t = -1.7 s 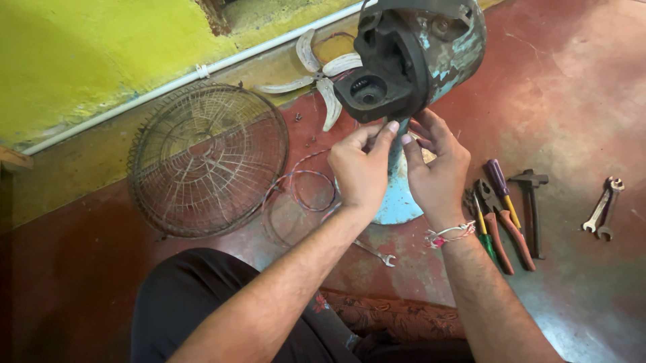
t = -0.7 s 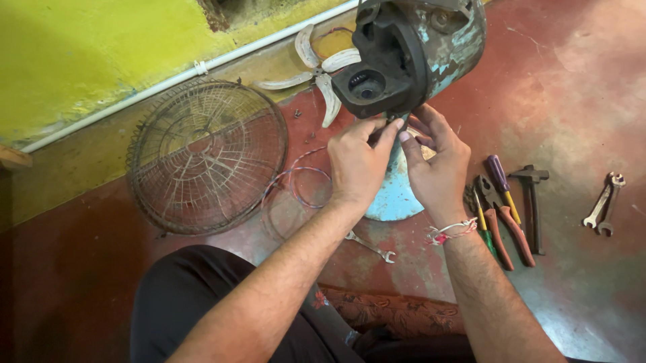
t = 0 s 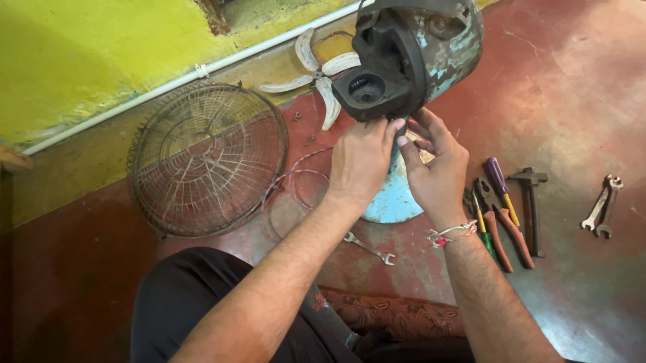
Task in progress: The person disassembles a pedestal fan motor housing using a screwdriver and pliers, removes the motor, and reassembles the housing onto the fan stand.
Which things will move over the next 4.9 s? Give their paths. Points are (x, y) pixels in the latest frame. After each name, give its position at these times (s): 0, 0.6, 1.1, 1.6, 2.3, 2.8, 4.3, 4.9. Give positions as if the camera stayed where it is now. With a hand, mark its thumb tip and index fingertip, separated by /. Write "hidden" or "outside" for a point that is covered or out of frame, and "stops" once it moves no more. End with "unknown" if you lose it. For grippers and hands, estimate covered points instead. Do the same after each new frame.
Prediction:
left hand: (400, 122)/(386, 128) (400, 120)/(392, 125) (400, 120)/(396, 144) (400, 127)/(388, 131) (403, 123)/(399, 133) (403, 128)/(388, 136) (394, 121)/(391, 130) (393, 117)/(396, 130)

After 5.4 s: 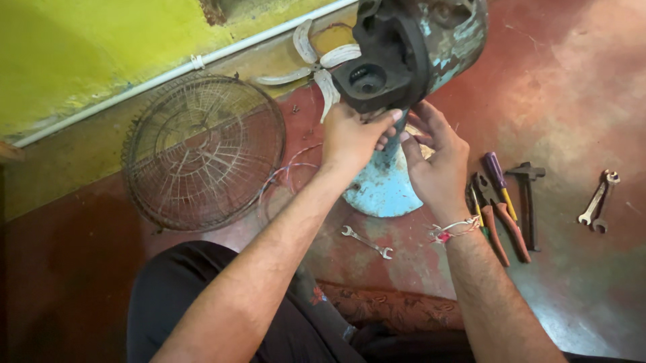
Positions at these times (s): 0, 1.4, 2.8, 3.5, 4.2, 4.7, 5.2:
small silver open-ended wrench: (366, 242) (359, 221) (361, 110) (379, 136) (373, 121) (371, 123) (392, 128)
left hand: (395, 113)/(390, 117) (357, 154)/(348, 147) (373, 100)/(370, 78) (378, 105)/(372, 75) (382, 104)/(380, 82) (384, 103)/(380, 90) (385, 105)/(380, 84)
right hand: (405, 135)/(417, 97) (361, 228)/(364, 224) (390, 108)/(390, 101) (391, 132)/(395, 126) (393, 115)/(401, 112) (391, 115)/(378, 123) (415, 121)/(414, 122)

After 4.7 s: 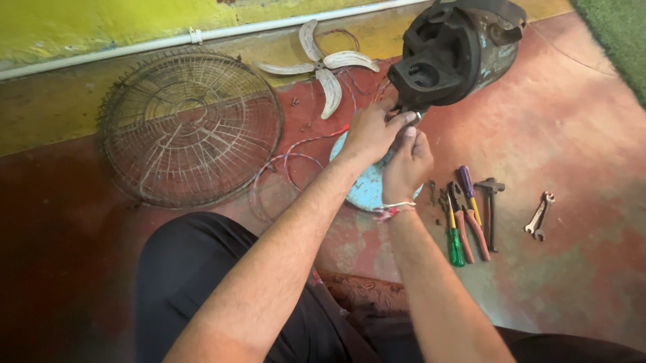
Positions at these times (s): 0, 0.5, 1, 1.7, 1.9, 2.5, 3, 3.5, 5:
small silver open-ended wrench: (413, 129) (435, 135) (430, 123) (420, 125) (418, 125) (426, 132) (428, 119) (430, 119) (420, 124)
right hand: (414, 126)/(399, 132) (437, 135)/(433, 136) (427, 123)/(436, 123) (422, 123)/(423, 134) (421, 122)/(418, 136) (427, 132)/(428, 139) (427, 119)/(436, 114) (428, 121)/(442, 124) (423, 123)/(425, 141)

